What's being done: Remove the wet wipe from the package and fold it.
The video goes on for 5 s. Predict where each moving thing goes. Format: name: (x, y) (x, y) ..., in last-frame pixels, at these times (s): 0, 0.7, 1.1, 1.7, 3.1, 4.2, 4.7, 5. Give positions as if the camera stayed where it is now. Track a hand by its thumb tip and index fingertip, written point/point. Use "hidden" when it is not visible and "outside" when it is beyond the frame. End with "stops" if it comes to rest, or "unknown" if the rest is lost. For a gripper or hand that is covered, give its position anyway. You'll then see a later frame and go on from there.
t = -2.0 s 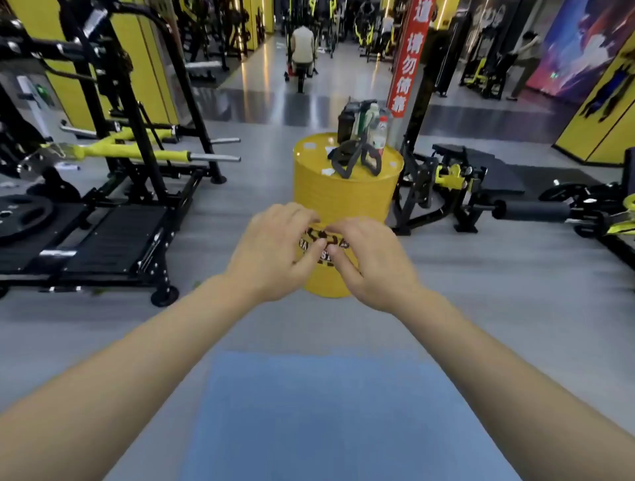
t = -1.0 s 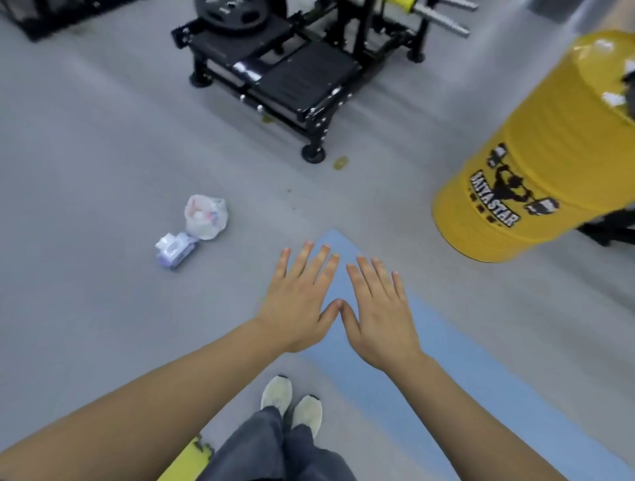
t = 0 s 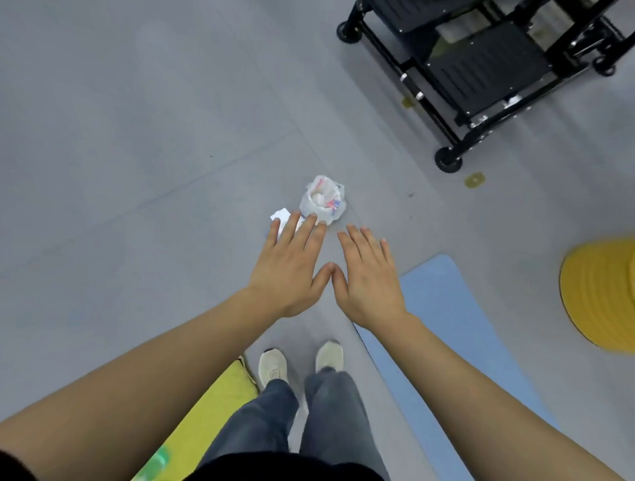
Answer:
left hand: (330, 262)/(317, 226) (275, 220)/(269, 220) (277, 220)/(274, 218) (286, 229)/(285, 222) (279, 232)/(277, 233) (283, 235)/(278, 232) stops
right hand: (338, 267)/(345, 235) (295, 218)/(295, 213) (288, 222)/(290, 219) (290, 223)/(290, 224) stops

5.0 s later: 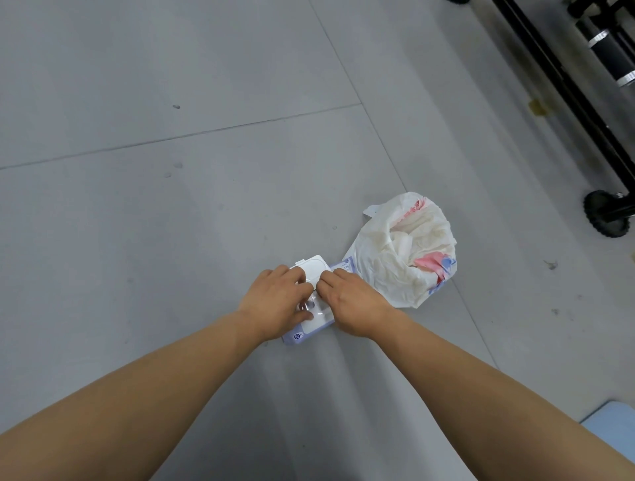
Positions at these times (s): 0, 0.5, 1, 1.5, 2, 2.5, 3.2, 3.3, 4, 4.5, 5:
white wet wipe: hidden (322, 297) (324, 287) (356, 236) (457, 157) outside outside outside outside outside outside
left hand: (309, 314)/(300, 305) (312, 310)/(304, 299) (312, 309)/(305, 296) (326, 253)/(336, 248) (469, 147)/(454, 151) outside outside outside outside outside outside
right hand: (338, 301)/(330, 300) (335, 294)/(332, 287) (331, 274)/(333, 279) (362, 216)/(371, 222) (480, 148)/(458, 153) outside outside outside outside outside outside

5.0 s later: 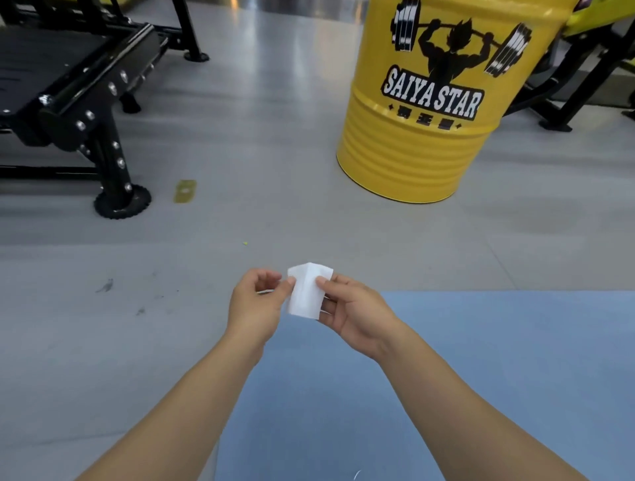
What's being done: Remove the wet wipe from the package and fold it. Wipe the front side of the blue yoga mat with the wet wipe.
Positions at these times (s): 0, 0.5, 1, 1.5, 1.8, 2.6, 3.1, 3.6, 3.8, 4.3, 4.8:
white wet wipe: (308, 290) (298, 295) (301, 305) (322, 346) (315, 357) (281, 310) (281, 307) (295, 303) (242, 304) (247, 310) (261, 316)
left hand: (289, 275)/(282, 274) (299, 292)/(300, 286) (296, 301)/(286, 288) (289, 372)/(262, 331) (285, 364)/(258, 328) (285, 368)/(259, 334) (279, 364)/(256, 333) stops
right hand: (317, 281)/(304, 279) (303, 287)/(308, 280) (304, 297)/(304, 298) (328, 347)/(326, 343) (322, 357)/(321, 354) (286, 313)/(283, 313) (289, 312)/(283, 308) (306, 311)/(300, 305) (252, 311)/(244, 308) (257, 320)/(250, 313) (272, 324)/(265, 320)

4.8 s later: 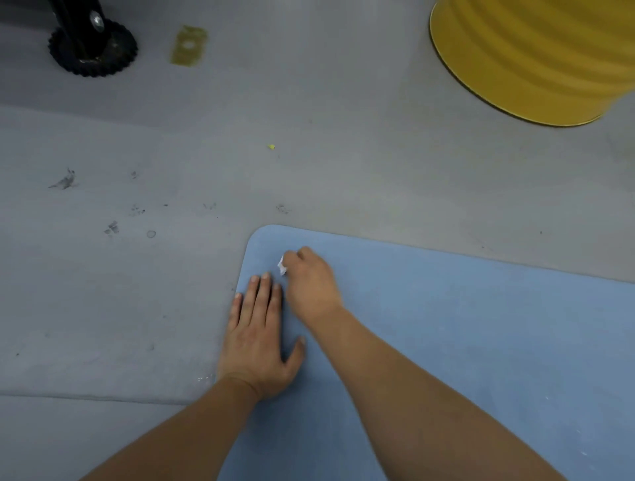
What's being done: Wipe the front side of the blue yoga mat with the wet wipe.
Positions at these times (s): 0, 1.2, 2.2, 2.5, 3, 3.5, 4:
white wet wipe: (283, 265) (333, 300) (295, 331) (346, 332) (371, 349) (391, 376) (375, 408)
left hand: (299, 337)/(273, 288) (297, 340)/(271, 289) (292, 349)/(276, 281) (260, 330)/(275, 278) (253, 333)/(290, 298) (270, 373)/(288, 316) (272, 394)/(294, 355)
right hand: (297, 280)/(288, 271) (350, 324)/(339, 311) (308, 342)/(302, 339) (351, 342)/(346, 343) (379, 367)/(374, 362) (403, 399)/(394, 387) (386, 426)/(382, 421)

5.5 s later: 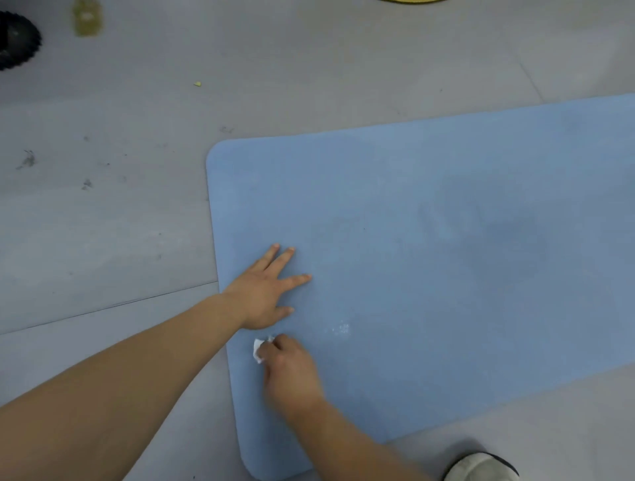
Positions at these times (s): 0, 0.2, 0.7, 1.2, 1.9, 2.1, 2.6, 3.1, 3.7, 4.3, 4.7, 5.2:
white wet wipe: (261, 349) (381, 295) (315, 341) (279, 390) (359, 387) (344, 396) (415, 381) (433, 382) (489, 365) (472, 320) (383, 325) (389, 291)
left hand: (291, 303)/(309, 270) (292, 306)/(309, 270) (293, 320)/(307, 291) (293, 335)/(315, 315) (326, 369)/(336, 324) (327, 371)/(342, 331) (347, 370)/(339, 346) (376, 366)/(384, 319) (392, 339)/(391, 296) (381, 295)/(390, 267) (382, 283)/(384, 254) (378, 272)/(379, 239)
right hand: (272, 369)/(262, 362) (388, 300)/(383, 302) (324, 349)/(319, 348) (293, 399)/(289, 396) (370, 405)/(361, 390) (345, 413)/(341, 398) (429, 400)/(417, 387) (448, 399)/(436, 386) (502, 382)/(492, 370) (478, 329)/(472, 325) (395, 336)/(388, 332) (399, 302)/(393, 298)

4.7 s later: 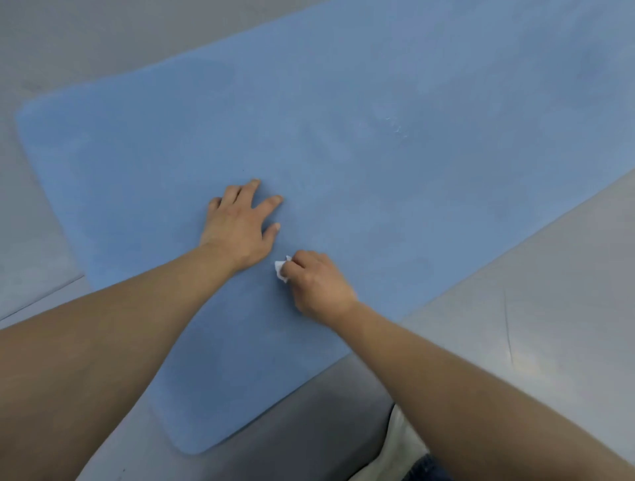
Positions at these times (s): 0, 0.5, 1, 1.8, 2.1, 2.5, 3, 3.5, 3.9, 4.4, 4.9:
white wet wipe: (283, 269) (284, 231) (338, 162) (250, 177) (341, 115) (291, 112) (232, 109) (199, 92) (263, 41) (278, 24) (298, 22)
left hand: (276, 225)/(275, 193) (271, 214)/(265, 177) (263, 208)/(226, 148) (223, 131)/(213, 134) (226, 135)/(199, 99) (219, 133)/(199, 102) (221, 133)/(201, 108) (208, 125)/(201, 120) (208, 121)/(184, 91) stops
right hand: (297, 276)/(290, 274) (297, 240)/(290, 237) (345, 169)/(338, 168) (263, 192)/(253, 186) (354, 125)/(347, 122) (302, 117)/(295, 116) (242, 115)/(239, 114) (214, 103)/(208, 101) (272, 55)/(269, 49) (293, 35)/(290, 26) (309, 33)/(306, 27)

